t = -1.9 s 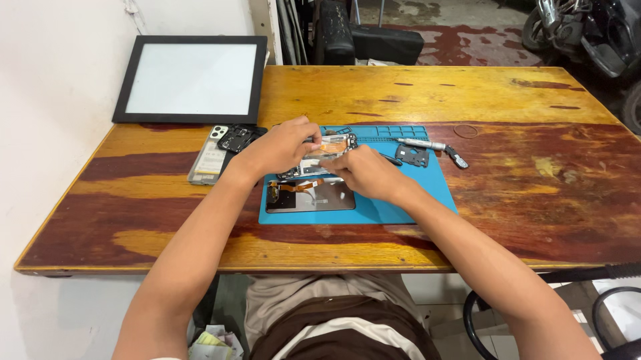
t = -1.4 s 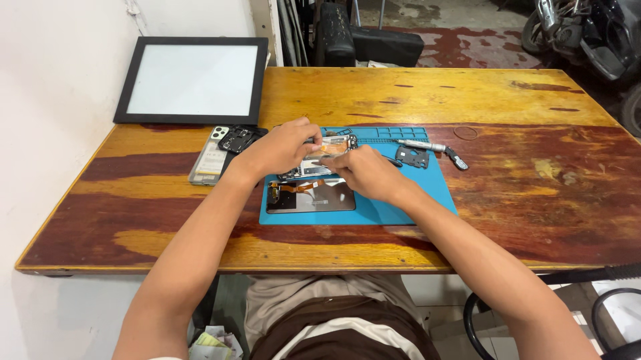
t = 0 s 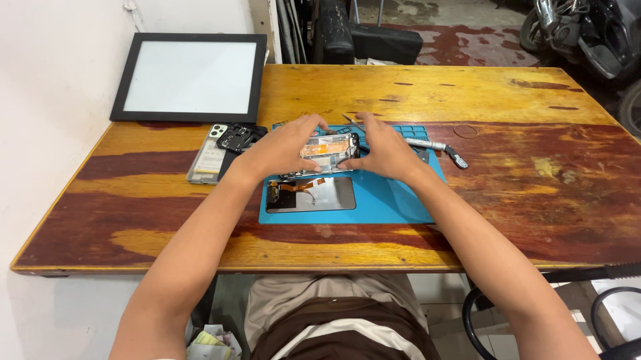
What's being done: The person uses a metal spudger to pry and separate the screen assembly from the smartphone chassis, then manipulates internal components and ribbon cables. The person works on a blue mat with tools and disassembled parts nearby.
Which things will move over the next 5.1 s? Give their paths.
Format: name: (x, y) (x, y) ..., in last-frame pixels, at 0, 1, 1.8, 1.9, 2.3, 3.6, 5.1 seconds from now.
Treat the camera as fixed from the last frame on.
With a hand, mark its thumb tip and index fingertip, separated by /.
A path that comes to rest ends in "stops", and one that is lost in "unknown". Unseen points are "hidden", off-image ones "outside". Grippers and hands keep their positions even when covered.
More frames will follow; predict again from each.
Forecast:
thin metal spudger: (354, 122) (338, 153) (343, 160) (343, 161) (341, 163) (382, 130) (380, 129)
left hand: (320, 172)/(324, 129) (321, 171)/(331, 133) (320, 170)/(330, 138) (320, 170)/(331, 142) (320, 170)/(331, 144) (321, 170)/(335, 156) (322, 169)/(334, 155)
right hand: (342, 167)/(358, 117) (343, 149)/(343, 138) (344, 152)/(346, 145) (345, 154)/(346, 145) (342, 155)/(339, 147) (359, 131)/(356, 137) (364, 129)/(358, 131)

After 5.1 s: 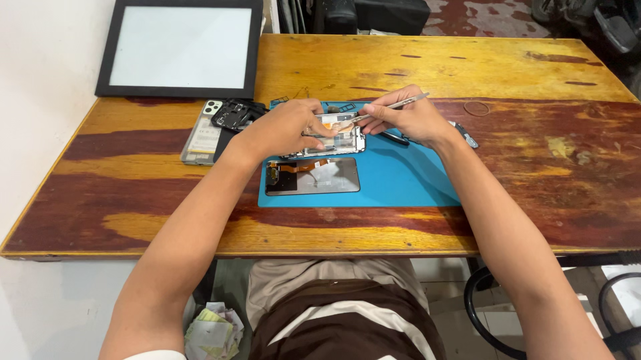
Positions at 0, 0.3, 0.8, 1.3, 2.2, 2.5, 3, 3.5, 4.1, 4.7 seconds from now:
thin metal spudger: (386, 108) (386, 108) (389, 108) (389, 107) (388, 108) (388, 108) (385, 110) (386, 109) (389, 107) (353, 129)
right hand: (369, 108)/(362, 110) (368, 107)/(361, 108) (368, 107)/(361, 110) (366, 108)/(360, 111) (366, 109)/(360, 111) (367, 108)/(360, 112) (363, 112)/(357, 116) (365, 111)/(359, 114) (365, 101)/(358, 114) (350, 136)/(345, 118)

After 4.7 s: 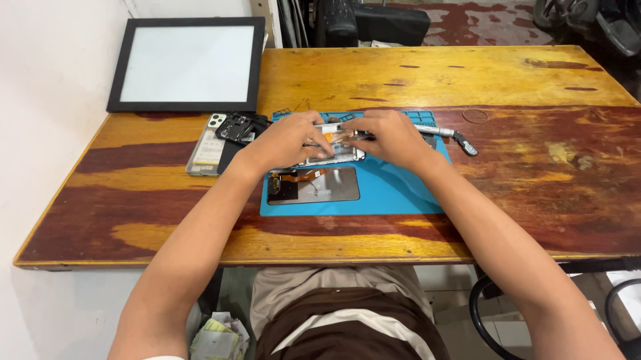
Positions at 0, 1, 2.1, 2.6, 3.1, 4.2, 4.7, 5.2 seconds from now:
thin metal spudger: (353, 138) (339, 141) (353, 148) (347, 152) (352, 138) (363, 129) (373, 129) (371, 129)
left hand: (324, 160)/(334, 155) (326, 160)/(338, 136) (327, 159)/(338, 125) (327, 158)/(332, 119) (327, 159)/(334, 128) (324, 160)/(337, 125) (326, 160)/(332, 114) (326, 159)/(333, 116)
right hand: (350, 145)/(344, 127) (347, 129)/(350, 123) (353, 147)/(347, 127) (353, 151)/(337, 126) (355, 142)/(349, 133) (350, 133)/(383, 142) (360, 134)/(391, 135) (349, 131)/(384, 140)

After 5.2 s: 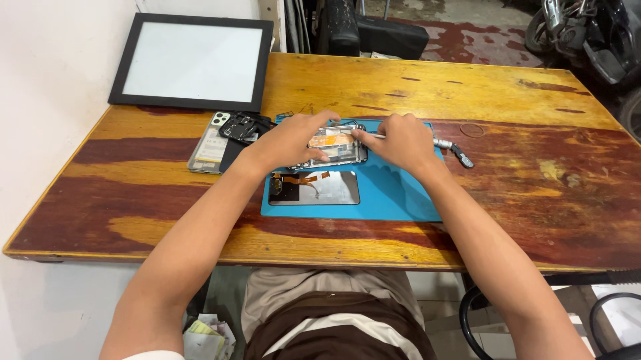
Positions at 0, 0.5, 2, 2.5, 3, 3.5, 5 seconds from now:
thin metal spudger: (375, 135) (336, 142) (326, 155) (379, 113) (357, 150) (348, 167) (349, 168)
left hand: (329, 162)/(338, 119) (331, 160)/(331, 105) (329, 152)/(336, 119) (334, 163)/(335, 123) (334, 163)/(329, 134) (331, 159)/(328, 136) (337, 163)/(331, 116)
right hand: (353, 136)/(386, 146) (343, 141)/(332, 122) (330, 148)/(328, 137) (367, 110)/(360, 111) (343, 153)/(336, 138) (339, 159)/(328, 142) (337, 141)/(335, 132)

